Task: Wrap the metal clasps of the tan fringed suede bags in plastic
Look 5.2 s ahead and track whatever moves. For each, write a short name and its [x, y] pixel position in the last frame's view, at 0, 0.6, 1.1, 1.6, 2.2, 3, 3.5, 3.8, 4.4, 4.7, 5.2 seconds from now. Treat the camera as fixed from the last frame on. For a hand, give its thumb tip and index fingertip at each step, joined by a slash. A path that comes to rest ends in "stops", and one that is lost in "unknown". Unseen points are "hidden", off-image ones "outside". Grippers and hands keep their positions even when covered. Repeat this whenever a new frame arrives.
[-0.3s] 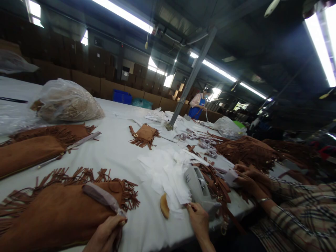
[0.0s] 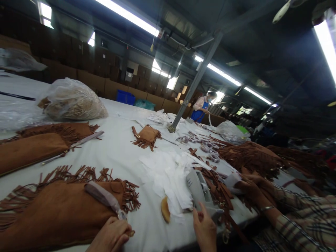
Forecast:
small clear plastic sleeve: hidden hidden [151, 187] [141, 205] [137, 213] [139, 206] [132, 211] [135, 218] outside outside outside
left hand: [126, 233]/[130, 235] [122, 220]/[123, 229] [124, 222]/[131, 227] [124, 217]/[126, 223] [124, 218]/[123, 228] [124, 220]/[123, 229] [125, 220]/[122, 229] [117, 233]/[123, 219] [97, 241]/outside outside outside
right hand: [194, 206]/[195, 200] [162, 183]/[162, 186] [151, 190]/[151, 194] [143, 203]/[145, 202] [141, 205]/[141, 208] [140, 202]/[142, 206] [128, 216]/[130, 215] [125, 221]/[127, 219] [115, 251]/[108, 240] [124, 243]/[118, 229] outside

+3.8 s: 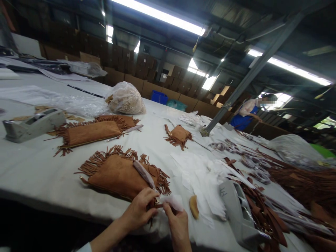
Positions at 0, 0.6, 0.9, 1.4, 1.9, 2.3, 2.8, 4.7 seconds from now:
tan fringed suede bag: [122, 176] [125, 178] [125, 179] [124, 180] [124, 179] [124, 178] [124, 185] [123, 188]
small clear plastic sleeve: [170, 202] [142, 225] [144, 228] [124, 243] [129, 236] [129, 231] outside [115, 244]
left hand: [155, 207]/[160, 199] [143, 205]/[144, 216] [149, 221]/[147, 225] [128, 237]/[122, 234] [134, 233]/[127, 227] [137, 220]/[131, 232] [115, 250]/outside [113, 250]/[120, 242]
right hand: [163, 200]/[163, 201] [152, 221]/[148, 209] [159, 218]/[155, 205] [136, 229]/[137, 231] [136, 223]/[141, 222] [144, 213]/[141, 206] [127, 233]/[124, 222] [118, 232]/[117, 243]

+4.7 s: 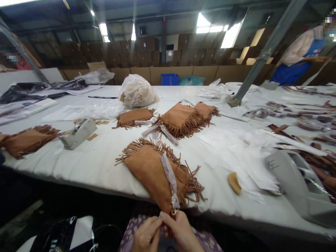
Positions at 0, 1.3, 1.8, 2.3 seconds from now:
right hand: [160, 210]/[162, 218] outside outside [309, 237]/[308, 242]

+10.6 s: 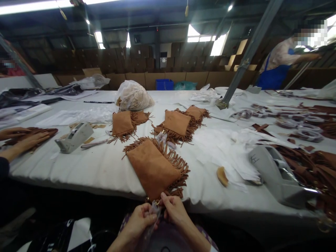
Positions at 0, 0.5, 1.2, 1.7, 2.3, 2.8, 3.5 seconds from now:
left hand: [160, 217]/[156, 215] [158, 226]/[157, 221] [155, 207]/[156, 215] [155, 197]/[157, 208] [155, 201]/[156, 208] [150, 209]/[153, 218] [149, 205]/[147, 211]
right hand: [161, 192]/[160, 208] [157, 198]/[158, 207] [158, 199]/[161, 208] [158, 196]/[161, 209] [156, 186]/[159, 200] [149, 199]/[156, 215] [149, 201]/[152, 214]

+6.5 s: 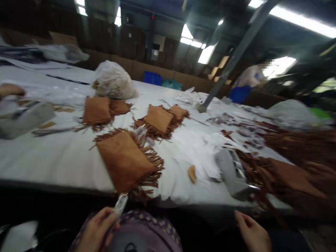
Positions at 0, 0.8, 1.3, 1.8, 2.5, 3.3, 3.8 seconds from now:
left hand: [119, 211]/[117, 219] [117, 212]/[117, 218] [114, 215]/[112, 208] [116, 205]/[115, 209] [119, 207]/[116, 212] [122, 200]/[117, 196] [114, 213]/[118, 217]
right hand: [231, 208]/[230, 214] [117, 209]/[121, 221] [115, 208]/[120, 221] [116, 206]/[120, 220] [116, 212]/[118, 207] [125, 194]/[126, 202] [125, 207]/[117, 198]

